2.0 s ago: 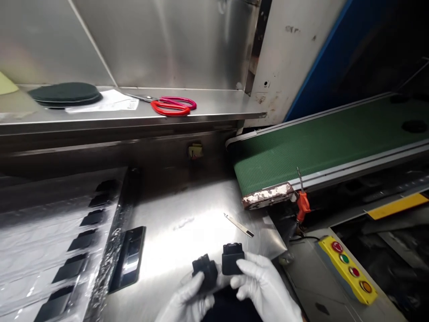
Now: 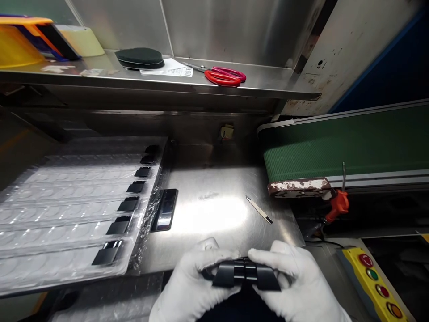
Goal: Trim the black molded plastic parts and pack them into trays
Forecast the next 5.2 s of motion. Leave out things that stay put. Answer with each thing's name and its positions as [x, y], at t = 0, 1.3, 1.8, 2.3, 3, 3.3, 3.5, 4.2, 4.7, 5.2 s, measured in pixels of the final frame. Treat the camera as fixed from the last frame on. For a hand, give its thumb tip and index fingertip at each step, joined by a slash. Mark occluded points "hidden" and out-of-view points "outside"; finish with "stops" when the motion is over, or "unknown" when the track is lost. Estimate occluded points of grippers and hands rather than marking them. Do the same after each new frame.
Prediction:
black molded plastic part: [228, 275] [256, 256] [296, 297] outside outside outside outside outside outside [279, 304]
black molded plastic part: [262, 276] [254, 239] [289, 272] outside outside outside outside outside outside [287, 289]
orange air blow gun: [340, 202] [340, 202] [357, 202] [375, 233] [419, 304] [427, 314] [426, 316] outside outside [406, 304]
left hand: [242, 289]/[234, 287] [262, 274]/[263, 256] unknown
right hand: [255, 278]/[247, 263] [255, 257]/[252, 237] [353, 198]/[355, 191] unknown

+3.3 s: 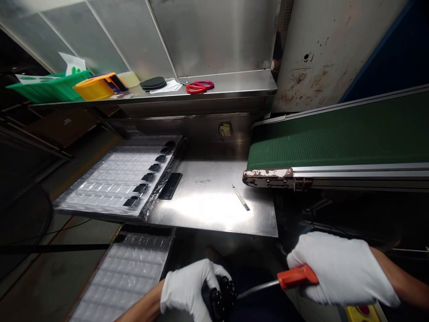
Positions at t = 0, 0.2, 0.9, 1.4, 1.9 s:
black molded plastic part: [217, 304] [219, 292] [226, 308] [232, 313] [206, 251]
black molded plastic part: [227, 290] [227, 279] [237, 293] [245, 296] [219, 246]
orange air blow gun: [298, 276] [291, 275] [307, 298] [315, 286] [298, 274]
left hand: outside/[219, 321] outside/[224, 311] outside outside [223, 264]/[227, 254]
right hand: [313, 286]/[316, 288] [313, 289]/[312, 290] [330, 316]/[328, 311] [337, 300]/[338, 299] [302, 283]/[305, 284]

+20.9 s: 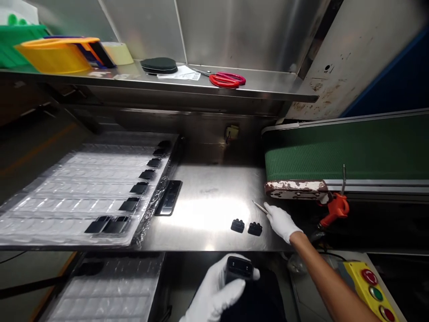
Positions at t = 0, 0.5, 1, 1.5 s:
black molded plastic part: [239, 269] [289, 270] outside outside
slim metal utility knife: [262, 208] [282, 207] hidden hidden
left hand: [248, 285]/[254, 273] [273, 265]/[279, 263] unknown
right hand: [266, 214]/[265, 204] [305, 272]/[296, 254] outside outside

